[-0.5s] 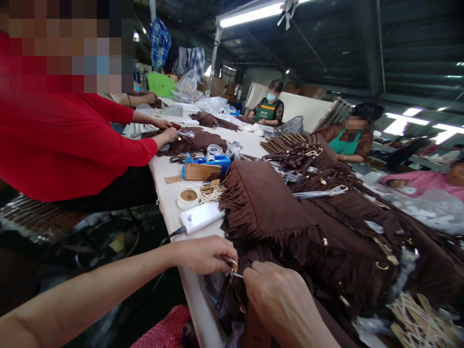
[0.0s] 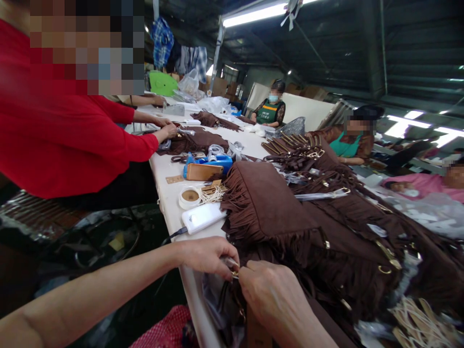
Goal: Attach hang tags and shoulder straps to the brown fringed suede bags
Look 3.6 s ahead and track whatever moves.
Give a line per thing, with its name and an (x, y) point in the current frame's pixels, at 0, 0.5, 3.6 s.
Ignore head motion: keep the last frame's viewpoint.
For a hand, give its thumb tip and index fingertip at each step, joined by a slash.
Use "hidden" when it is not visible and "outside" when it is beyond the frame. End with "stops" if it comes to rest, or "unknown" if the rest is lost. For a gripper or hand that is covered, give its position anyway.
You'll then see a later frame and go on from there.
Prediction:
brown fringed suede bag: (289, 285) (291, 295) (295, 284)
kraft paper hang tag with string: (256, 331) hidden (260, 290)
left hand: (230, 283)/(236, 277) (224, 296)/(240, 274) (235, 268)/(229, 268)
right hand: (247, 271)/(248, 288) (238, 291)/(227, 287) (257, 281)/(244, 271)

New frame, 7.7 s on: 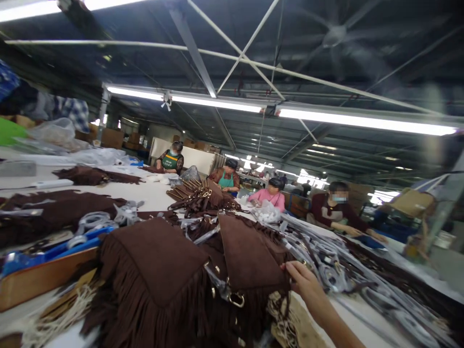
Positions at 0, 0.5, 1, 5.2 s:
brown fringed suede bag: (250, 256) (257, 273) outside hidden
right hand: (283, 259)/(280, 267) (270, 255)/(261, 259) outside unknown

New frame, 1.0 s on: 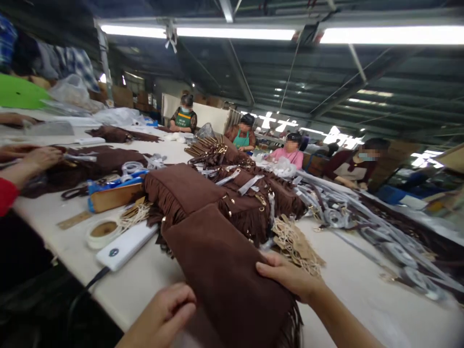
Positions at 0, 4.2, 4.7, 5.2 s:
brown fringed suede bag: (228, 276) hidden hidden (209, 260)
plastic-wrapped coiled shoulder strap: hidden hidden (414, 260) (284, 270)

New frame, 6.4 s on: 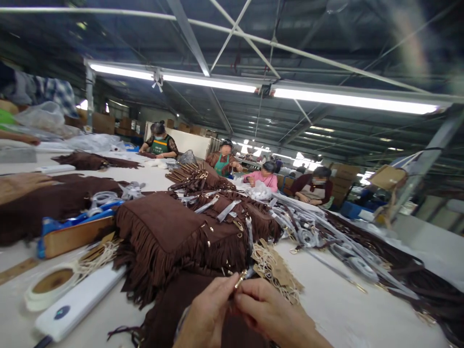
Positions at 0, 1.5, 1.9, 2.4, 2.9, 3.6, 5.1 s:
brown fringed suede bag: (181, 307) (219, 324) (220, 325) (220, 327) (207, 323) (211, 321) (217, 315)
plastic-wrapped coiled shoulder strap: (183, 324) hidden outside outside outside outside outside
left hand: (226, 302)/(242, 275) (188, 325)/(185, 341) (190, 307)/(186, 322) (189, 306)/(184, 320) outside (245, 338)/(254, 337) unknown
right hand: (235, 302)/(242, 319) outside outside outside outside (263, 338)/outside (262, 337)/outside

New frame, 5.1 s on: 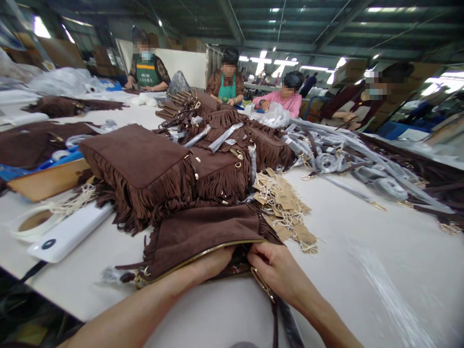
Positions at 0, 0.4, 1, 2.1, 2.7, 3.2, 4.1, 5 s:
plastic-wrapped coiled shoulder strap: (289, 327) (289, 327) (289, 325) (283, 302) (283, 303) (284, 309) stops
right hand: (251, 255)/(249, 268) (252, 254)/(241, 257) (251, 248)/(242, 253) (272, 240)/(266, 250) (263, 241)/(256, 251) (251, 251)/(243, 252) (253, 249)/(249, 254) (253, 250)/(246, 259)

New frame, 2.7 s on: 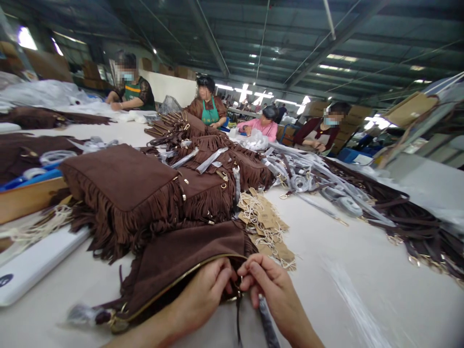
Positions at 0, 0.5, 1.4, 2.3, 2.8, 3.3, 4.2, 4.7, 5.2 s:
plastic-wrapped coiled shoulder strap: (267, 325) (268, 332) (269, 335) (269, 334) (269, 335) (229, 345) (226, 343) stops
left hand: (233, 267)/(233, 284) (239, 273)/(235, 269) (240, 269)/(235, 276) (235, 274)/(231, 281) (236, 273)/(232, 280) (231, 275)/(231, 285) stops
right hand: (248, 262)/(241, 273) (237, 273)/(230, 275) (239, 271)/(235, 276) (238, 271)/(233, 282) (238, 273)/(235, 288) (236, 278)/(240, 298) stops

